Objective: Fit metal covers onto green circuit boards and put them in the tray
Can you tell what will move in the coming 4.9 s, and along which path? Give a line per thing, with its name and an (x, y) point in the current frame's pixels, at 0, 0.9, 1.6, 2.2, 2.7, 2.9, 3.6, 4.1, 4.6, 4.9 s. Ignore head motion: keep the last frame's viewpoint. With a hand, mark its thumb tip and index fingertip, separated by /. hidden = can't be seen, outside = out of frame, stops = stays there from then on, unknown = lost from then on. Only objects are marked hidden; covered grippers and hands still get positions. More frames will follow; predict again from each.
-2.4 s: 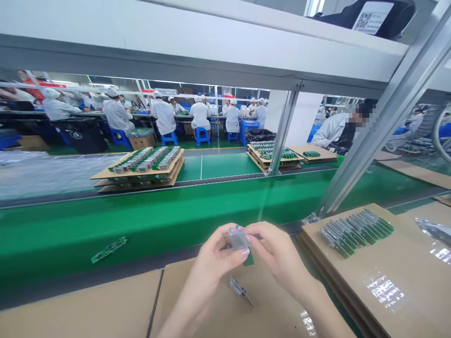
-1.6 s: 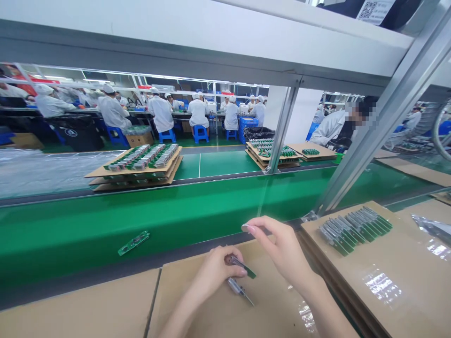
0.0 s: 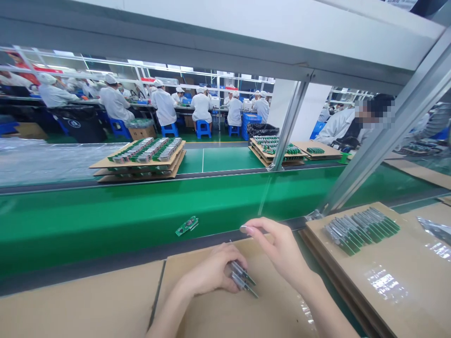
green circuit board with silver cover: (187, 226) (214, 220) (228, 224) (225, 228) (223, 231) (223, 231) (231, 226) (229, 226) (230, 226) (239, 228)
left hand: (239, 294)/(248, 273) (213, 224)/(213, 216) (235, 233)/(238, 211) (249, 233)/(244, 218) (232, 220)/(245, 221) (232, 220)/(246, 221) (234, 218)/(242, 212) (234, 218)/(242, 211) (235, 219)/(235, 206) (238, 225)/(238, 208)
right hand: (250, 228)/(244, 232) (250, 228)/(242, 232) (255, 229)/(246, 229) (252, 225)/(244, 223) (251, 224)/(245, 222) (252, 224)/(245, 222) (249, 222)/(243, 220) (249, 224)/(241, 221) stops

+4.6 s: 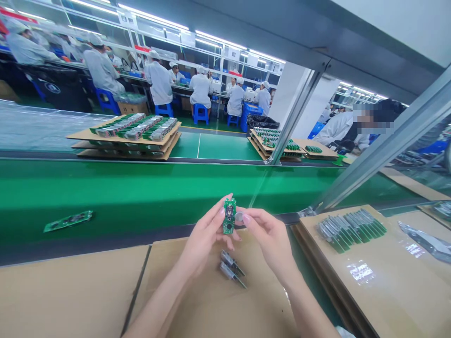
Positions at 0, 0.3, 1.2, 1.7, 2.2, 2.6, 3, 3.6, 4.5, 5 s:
small round silver disc: (239, 218) (241, 216) (250, 204) (244, 208) (246, 216) (250, 211) (253, 207) hidden hidden (252, 214)
green circuit board with silver cover: (229, 216) (234, 221) (235, 214) (233, 219) (237, 231) (244, 232) (243, 225) (240, 225) (243, 226) (231, 235)
left hand: (230, 209)/(231, 195) (234, 216)/(234, 198) (236, 213)/(224, 204) (234, 220)/(226, 212) (232, 239)/(224, 226) (235, 217)/(241, 212) (238, 224)/(242, 211) (245, 225)/(237, 199) (250, 232)/(240, 198) (245, 236)/(239, 227)
right hand: (244, 215)/(237, 212) (245, 214)/(237, 215) (256, 205)/(248, 204) (251, 209)/(243, 208) (253, 220)/(245, 222) (248, 220)/(239, 221) (258, 214)/(250, 213) (250, 222)/(241, 222) (249, 220)/(237, 219) (255, 214)/(252, 217)

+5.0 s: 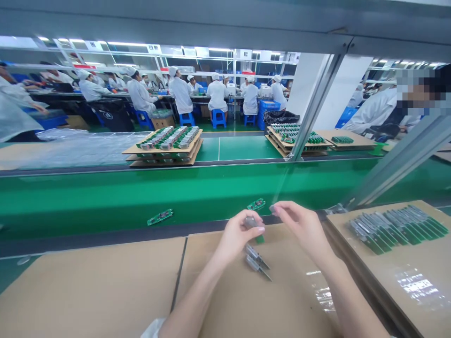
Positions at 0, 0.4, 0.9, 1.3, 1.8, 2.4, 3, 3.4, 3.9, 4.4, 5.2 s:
small round silver disc: (273, 208) (271, 210) (290, 197) (310, 189) (285, 199) hidden hidden hidden (280, 210) (282, 209) (282, 204)
green circuit board with silver cover: (254, 228) (266, 251) (263, 255) stops
green circuit board with silver cover: (256, 205) (256, 205) (256, 205) (302, 197) (306, 207) (286, 210) (278, 215) (271, 225) (254, 292) (259, 285) (250, 291)
green circuit board with silver cover: (160, 217) (160, 217) (160, 217) (160, 217) (160, 217) (160, 217) (160, 217) (160, 217) (160, 217) (160, 217) (291, 205)
left hand: (267, 229)/(260, 221) (267, 246)/(265, 244) (270, 209)/(274, 210) (294, 194)/(292, 192) (277, 215)/(274, 193) (277, 219)/(262, 188) (279, 225)/(266, 192) (279, 236)/(272, 204) (258, 312)/(257, 280) (248, 284)/(262, 282) (227, 242)/(228, 231)
right hand: (276, 209)/(272, 212) (274, 209)/(270, 213) (296, 196)/(289, 197) (315, 188)/(307, 188) (290, 204)/(283, 203) (283, 211)/(269, 203) (277, 208)/(263, 210) (272, 215)/(263, 213) (287, 210)/(278, 213) (291, 209)/(281, 213) (286, 203)/(282, 207)

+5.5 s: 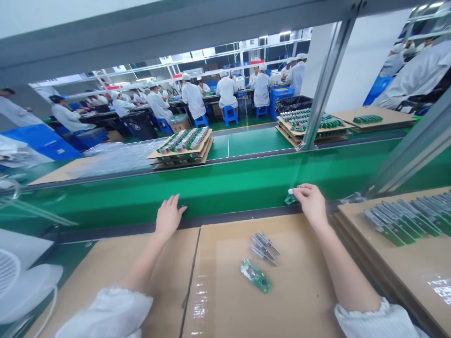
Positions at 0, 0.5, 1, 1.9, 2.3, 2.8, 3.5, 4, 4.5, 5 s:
small round silver disc: (291, 192) (289, 225) (238, 202) hidden hidden hidden (293, 210) (294, 222) (290, 226) (256, 209)
green circuit board with silver cover: (290, 199) (306, 229) hidden hidden hidden hidden (296, 222) (299, 223) (297, 224) (265, 210)
green circuit board with silver cover: (148, 215) (229, 211) (173, 220) (157, 226) (174, 225) (201, 221) (253, 221) (265, 237) stops
left hand: (190, 202)/(186, 196) (230, 199)/(235, 193) (230, 214)/(239, 191) (240, 218)/(229, 188) (241, 216)/(231, 188) (245, 220)/(234, 188) (267, 225)/(255, 219) (274, 232)/(271, 234) (264, 212)/(266, 209) (262, 206)/(275, 209)
right hand: (294, 190)/(291, 193) (286, 221)/(295, 232) (246, 209)/(238, 208) (243, 212)/(231, 207) (242, 212)/(232, 208) (241, 209)/(240, 215) (296, 208)/(294, 213) (293, 221)/(297, 224) (294, 224)/(293, 230) (263, 205)/(262, 207)

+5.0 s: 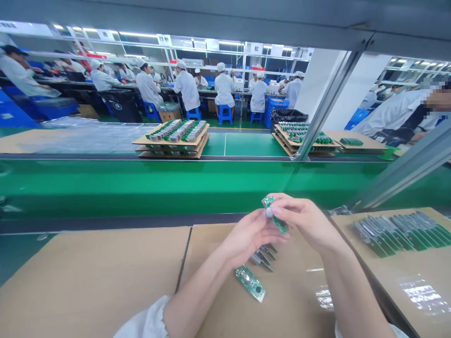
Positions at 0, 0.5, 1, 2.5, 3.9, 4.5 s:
small round silver disc: (269, 212) (275, 196) hidden (301, 293) (303, 317) (303, 317)
green circuit board with silver cover: (250, 283) (250, 283) (250, 283) (250, 283) (260, 278) (262, 267)
green circuit board with silver cover: (275, 214) (256, 206) (263, 208) (268, 217) (266, 237) (272, 234)
green circuit board with silver cover: (271, 247) (271, 247) (271, 247) (271, 247) (263, 241) (268, 238)
left hand: (271, 210)/(280, 214) (264, 214)/(260, 189) (269, 213)/(259, 183) (276, 226)/(268, 201) (250, 263)/(249, 266) (260, 231)/(258, 216)
right hand: (274, 209)/(271, 211) (280, 199)/(274, 199) (274, 205)/(265, 205) (303, 287)/(307, 304) (253, 266)/(257, 225) (249, 262)/(255, 224)

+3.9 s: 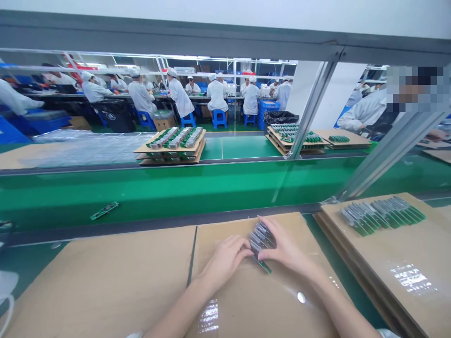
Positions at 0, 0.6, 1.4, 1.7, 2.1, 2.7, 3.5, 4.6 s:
green circuit board with silver cover: (258, 248) (262, 254) (268, 237) hidden hidden hidden hidden hidden
green circuit board with silver cover: (259, 242) (263, 249) (271, 233) hidden hidden hidden hidden hidden
green circuit board with silver cover: (261, 237) (266, 233) (273, 229) hidden hidden hidden hidden hidden
green circuit board with silver cover: (261, 263) (263, 253) (266, 241) hidden hidden hidden hidden hidden
green circuit board with silver cover: (265, 228) (270, 225) (277, 220) hidden hidden hidden hidden hidden
green circuit board with silver cover: (263, 232) (268, 229) (276, 225) hidden hidden hidden hidden hidden
left hand: (252, 250)/(252, 254) (259, 222)/(257, 210) (251, 213)/(245, 202) (269, 235)/(267, 220) (285, 264)/(280, 253) (284, 279)/(298, 263) (266, 305)/(275, 301) (273, 319)/(276, 284)
right hand: (255, 253)/(257, 218) (251, 252)/(255, 217) (257, 237)/(263, 219) (290, 230)/(291, 219) (304, 242)/(298, 240) (321, 277)/(311, 268) (284, 258)/(284, 250) (289, 249)/(287, 245)

